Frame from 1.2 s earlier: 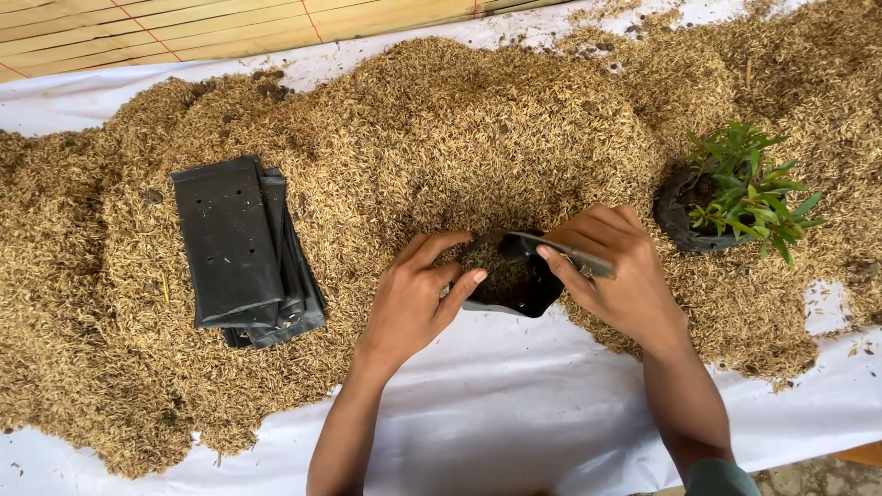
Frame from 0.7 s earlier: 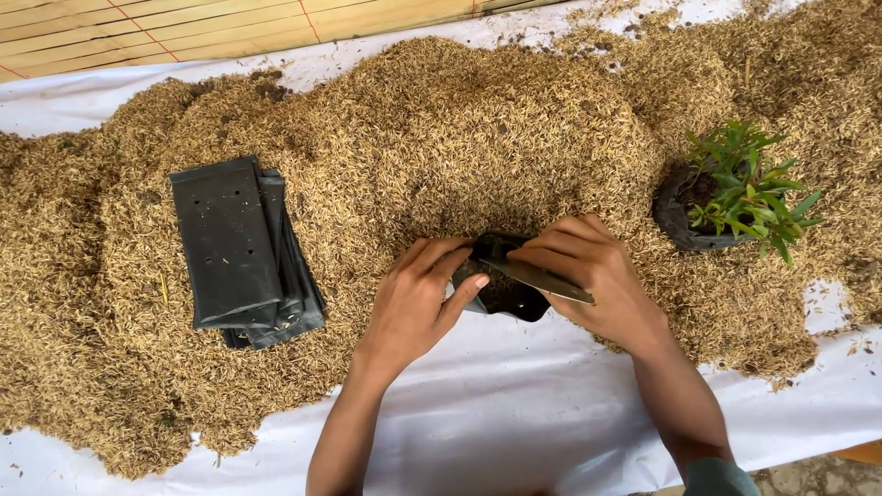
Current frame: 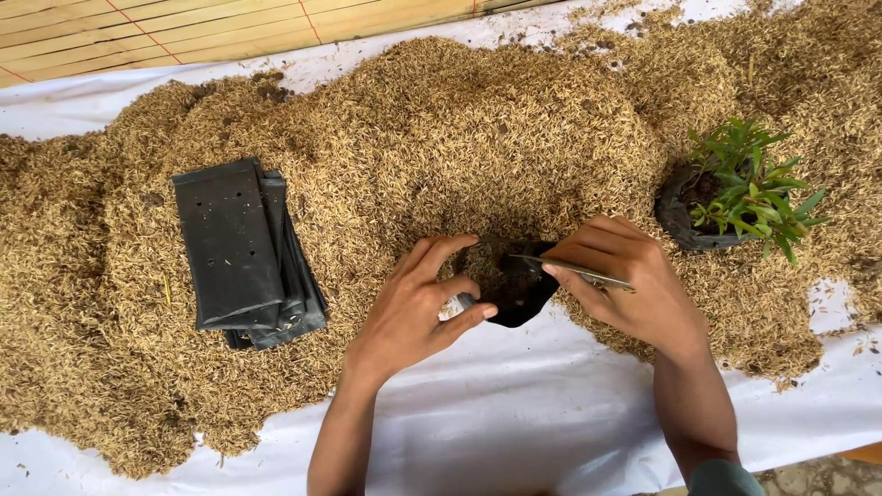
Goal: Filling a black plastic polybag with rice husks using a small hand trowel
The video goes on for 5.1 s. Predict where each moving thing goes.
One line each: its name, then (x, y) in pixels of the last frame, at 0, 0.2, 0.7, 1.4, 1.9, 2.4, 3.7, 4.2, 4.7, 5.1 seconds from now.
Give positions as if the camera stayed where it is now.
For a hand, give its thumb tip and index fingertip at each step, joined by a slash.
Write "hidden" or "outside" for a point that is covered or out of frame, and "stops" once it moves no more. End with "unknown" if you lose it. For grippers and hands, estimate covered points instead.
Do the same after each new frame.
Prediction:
small hand trowel: (568, 267) (553, 268) (533, 276) (570, 290) (576, 271) (564, 272) (534, 285) (541, 306) (550, 311) (537, 301)
left hand: (487, 310)/(473, 301) (481, 323)/(465, 302) (475, 332)/(473, 264) (471, 327)/(459, 255) (487, 327)/(476, 250) (489, 330)/(475, 249) (461, 315)/(467, 306) (471, 317)/(473, 298) (478, 326)/(473, 243) (491, 340)/(472, 243)
right hand: (551, 269)/(551, 265) (543, 271)/(540, 263) (518, 276)/(512, 266) (562, 302)/(552, 292) (572, 272)/(558, 265) (551, 271)/(542, 259) (522, 284)/(506, 273) (523, 307)/(508, 296) (529, 308)/(517, 295) (526, 303)/(513, 281)

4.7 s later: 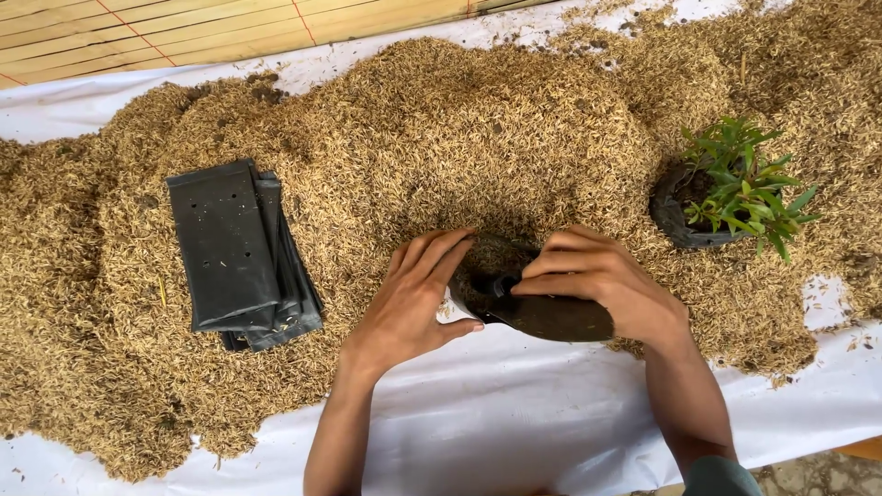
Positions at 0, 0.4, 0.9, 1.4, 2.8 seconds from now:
small hand trowel: (543, 311) (531, 302) (538, 297) (548, 308) (541, 278)
left hand: (472, 328)/(467, 245) (486, 341)/(465, 245) (481, 338)/(468, 243) (475, 330)/(463, 241) (480, 336)/(474, 253)
right hand: (522, 309)/(510, 296) (519, 304)/(507, 282) (526, 297)/(516, 276) (541, 311)/(528, 296) (528, 271)/(520, 263)

